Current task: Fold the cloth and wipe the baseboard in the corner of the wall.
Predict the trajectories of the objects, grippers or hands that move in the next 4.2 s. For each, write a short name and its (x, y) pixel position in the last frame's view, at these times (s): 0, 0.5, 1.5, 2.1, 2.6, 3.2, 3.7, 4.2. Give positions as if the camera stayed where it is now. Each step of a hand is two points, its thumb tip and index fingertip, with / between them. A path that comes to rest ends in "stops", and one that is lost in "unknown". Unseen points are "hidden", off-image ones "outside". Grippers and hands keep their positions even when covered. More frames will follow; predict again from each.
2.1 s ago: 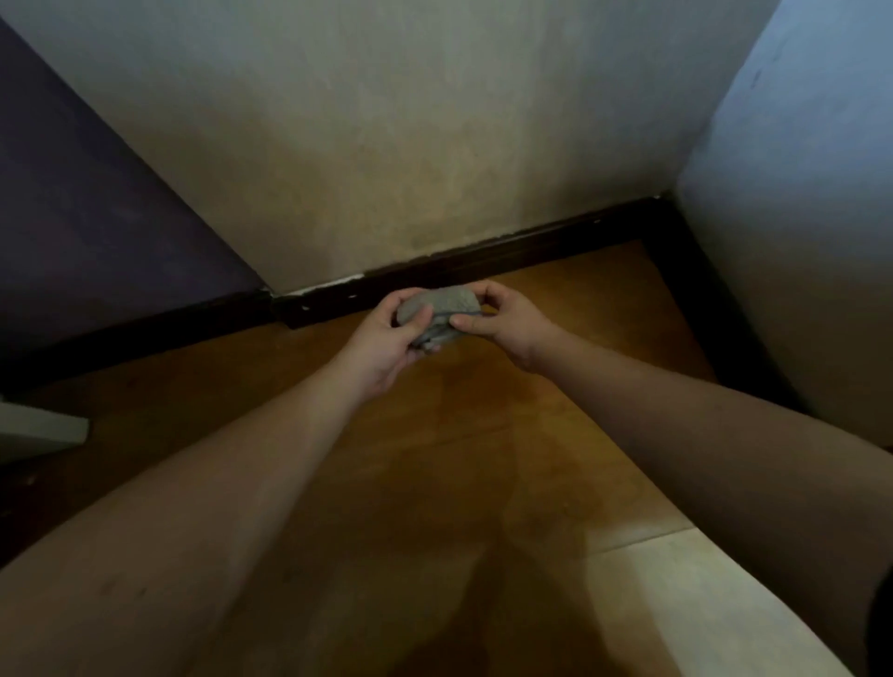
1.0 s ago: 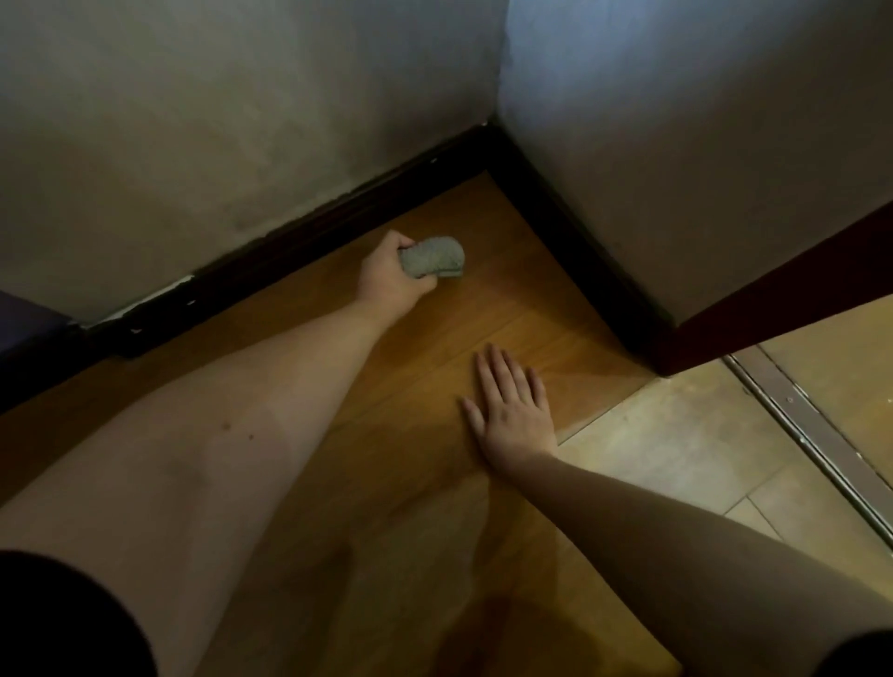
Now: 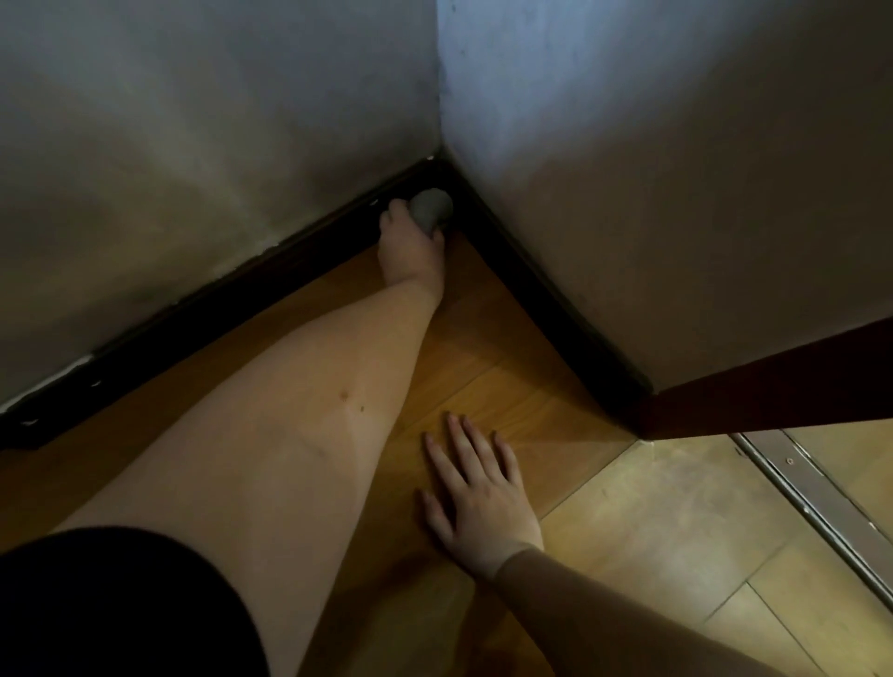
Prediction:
gray knitted cloth: (431, 209) (452, 235) (552, 365) (577, 399) (496, 335) (428, 207) (444, 203) (496, 265)
left hand: (435, 230)/(411, 211) (466, 258)/(444, 229) (553, 391)/(543, 348) (566, 424)/(565, 380) (497, 363)/(480, 316) (428, 232)/(407, 203) (465, 218)/(437, 193) (508, 285)/(489, 249)
right hand: (424, 489)/(431, 433) (423, 492)/(432, 434) (528, 565)/(547, 503) (522, 561)/(547, 502) (521, 564)/(546, 505) (517, 567)/(545, 511) (508, 573)/(543, 510) (509, 572)/(543, 507)

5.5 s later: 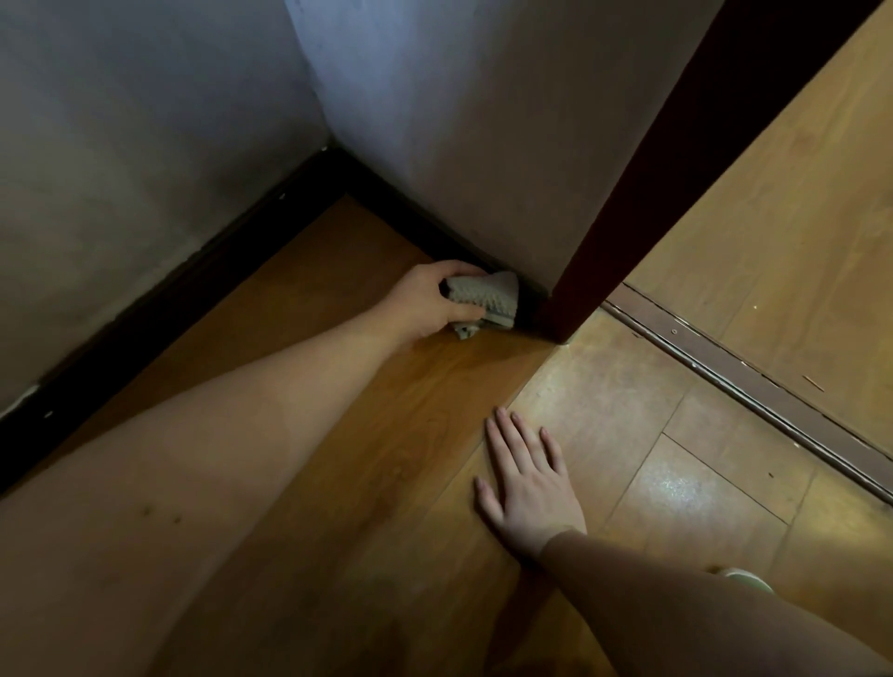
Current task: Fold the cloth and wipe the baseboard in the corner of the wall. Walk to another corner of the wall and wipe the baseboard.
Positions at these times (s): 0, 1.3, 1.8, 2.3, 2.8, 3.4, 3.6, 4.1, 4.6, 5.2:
gray knitted cloth: (483, 300) (338, 153) (411, 216) (471, 264) (530, 311) (429, 335) (396, 366) (193, 342) hidden hidden
left hand: (484, 314)/(485, 273) (352, 172)/(329, 147) (426, 233)/(402, 204) (483, 286)/(465, 249) (532, 331)/(526, 290) (424, 358)/(427, 304) (391, 389)/(391, 336) (209, 439)/(182, 264) unknown
right hand: (476, 474)/(493, 418) (475, 480)/(491, 427) (475, 484)/(492, 426) (478, 476)/(492, 420) (479, 474)/(493, 418) (483, 468)/(493, 416) (486, 467)/(495, 418) (439, 445)/(446, 401) unknown

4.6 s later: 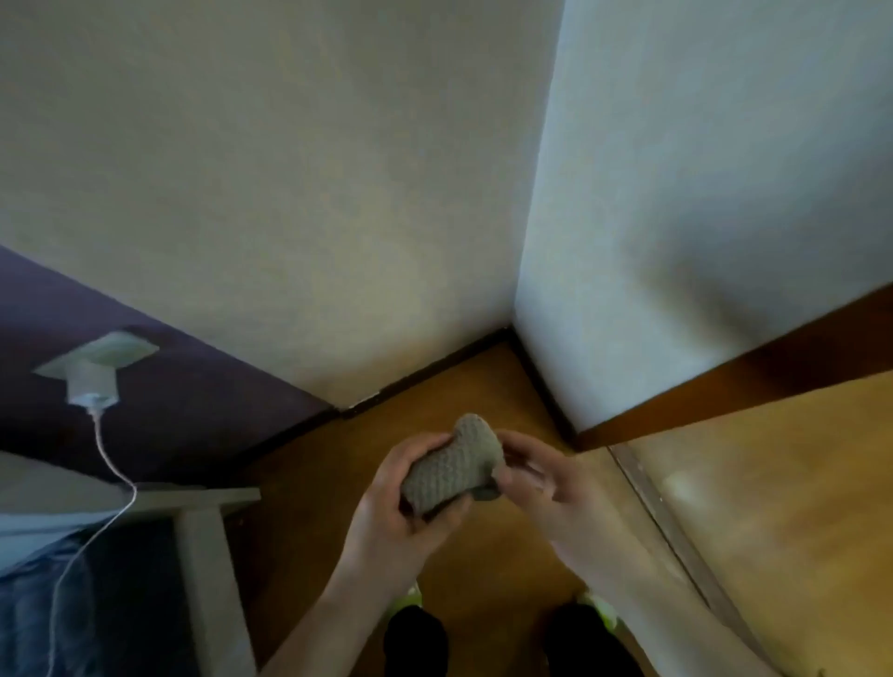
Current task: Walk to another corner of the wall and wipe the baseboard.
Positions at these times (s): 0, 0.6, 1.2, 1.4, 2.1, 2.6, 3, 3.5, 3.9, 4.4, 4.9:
gray knitted cloth: (455, 466) (306, 590) outside hidden hidden hidden hidden hidden hidden hidden hidden
left hand: (468, 496)/(447, 435) (267, 653)/(322, 503) outside unknown
right hand: (491, 462)/(478, 434) (379, 563)/(370, 510) unknown

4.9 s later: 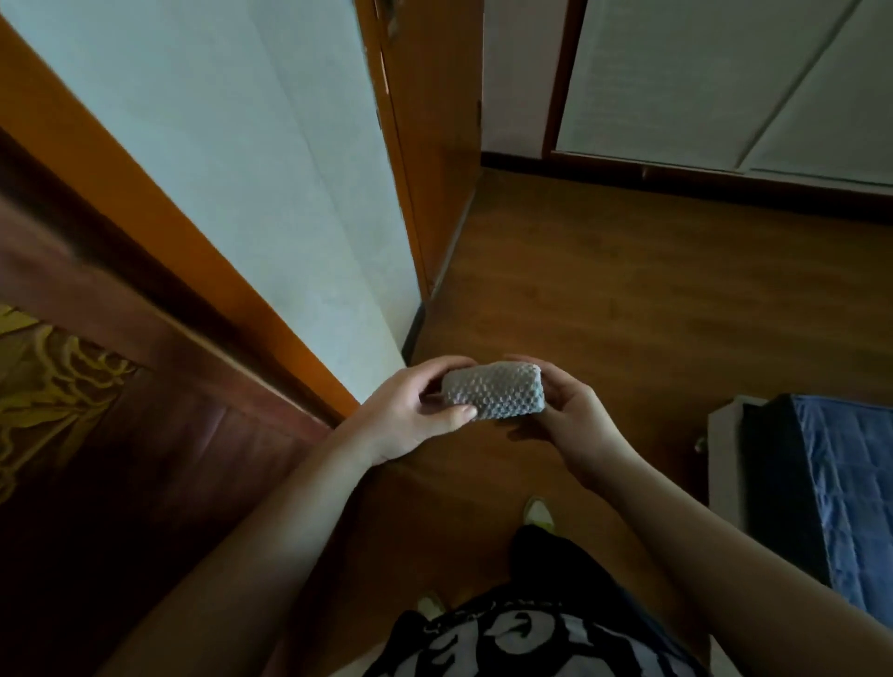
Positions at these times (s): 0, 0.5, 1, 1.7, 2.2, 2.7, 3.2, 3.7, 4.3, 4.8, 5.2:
gray knitted cloth: (494, 389) (515, 323) (441, 367) (430, 404) (463, 417) (442, 424) (430, 393) (422, 416) (428, 432) (428, 388) (418, 415)
left hand: (480, 403)/(483, 360) (509, 338)/(498, 310) (430, 375)/(426, 344) (421, 417)/(422, 393) (421, 436)/(423, 426) (433, 484)/(422, 455) (432, 488)/(421, 459) (433, 487)/(419, 460) (425, 492)/(414, 467) stops
right hand: (508, 397)/(502, 358) (527, 335)/(516, 304) (438, 387)/(448, 355) (423, 418)/(422, 395) (458, 427)/(462, 408) (437, 431)/(441, 416) (430, 401)/(434, 387) (421, 423)/(424, 412) (429, 440)/(428, 425) (426, 394)/(429, 380) (417, 422)/(417, 407)

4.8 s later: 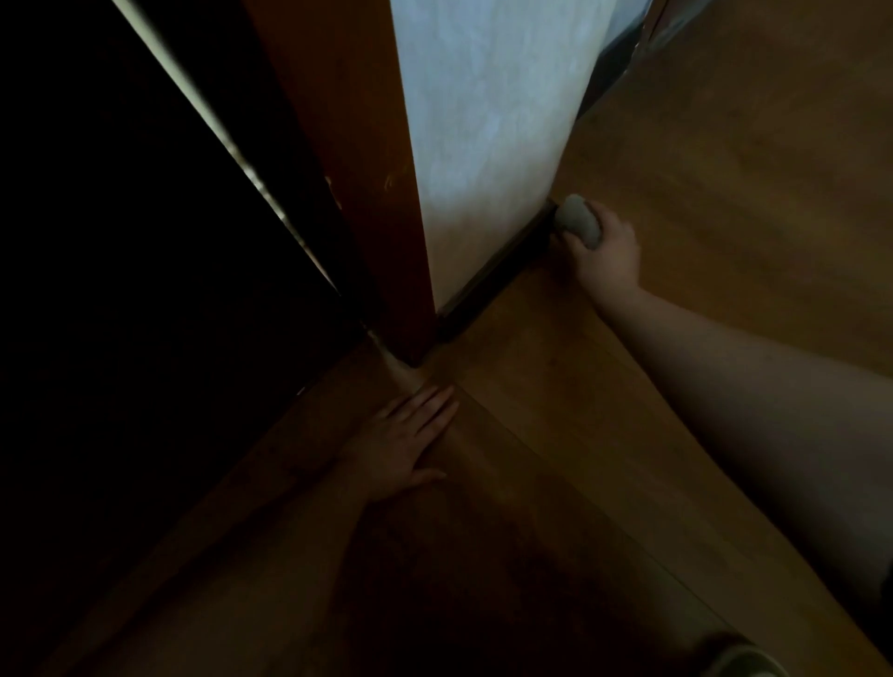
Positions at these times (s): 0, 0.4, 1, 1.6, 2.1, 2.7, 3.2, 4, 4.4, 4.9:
gray knitted cloth: (578, 221) (524, 274) (500, 327) (568, 194) (535, 239) (482, 324) (572, 228) (543, 328) (664, 343) (724, 334)
left hand: (449, 468)/(455, 396) (450, 467)/(453, 397) (446, 467)/(455, 396) (440, 454)/(456, 392) (440, 457)/(457, 393) (443, 456)/(454, 394) (450, 442)/(461, 381) (479, 415)/(490, 369) (537, 405)/(555, 351) (612, 374)/(625, 303)
right hand: (568, 232)/(589, 201) (514, 292)/(529, 253) (505, 353)/(502, 310) (558, 208)/(575, 173) (521, 258)/(546, 222) (482, 347)/(485, 305) (558, 242)/(582, 210) (532, 344)/(548, 303) (641, 356)/(676, 319) (694, 343)/(737, 317)

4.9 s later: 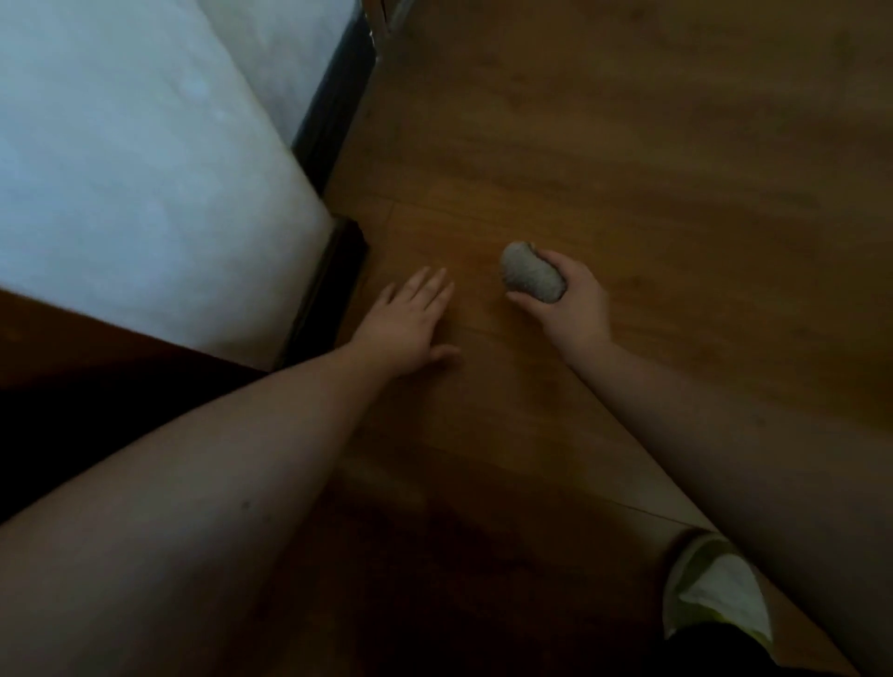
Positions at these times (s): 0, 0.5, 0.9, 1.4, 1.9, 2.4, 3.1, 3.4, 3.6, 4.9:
gray knitted cloth: (532, 272) (542, 180) (504, 122) (397, 151) (401, 44) (374, 79) (337, 212) (382, 136) (424, 91) (332, 162)
left hand: (463, 347)/(451, 278) (461, 332)/(442, 252) (461, 321)/(448, 245) (451, 318)/(431, 238) (451, 321)/(429, 236) (445, 324)/(430, 241) (411, 322)/(386, 278) (425, 306)/(395, 261) stops
right hand: (509, 292)/(539, 252) (524, 199)/(540, 157) (487, 135)/(514, 95) (387, 167)/(392, 138) (393, 55)/(406, 36) (367, 95)/(371, 78) (348, 221)/(328, 208) (377, 154)/(374, 134) (418, 105)/(430, 81) (328, 174)/(324, 157)

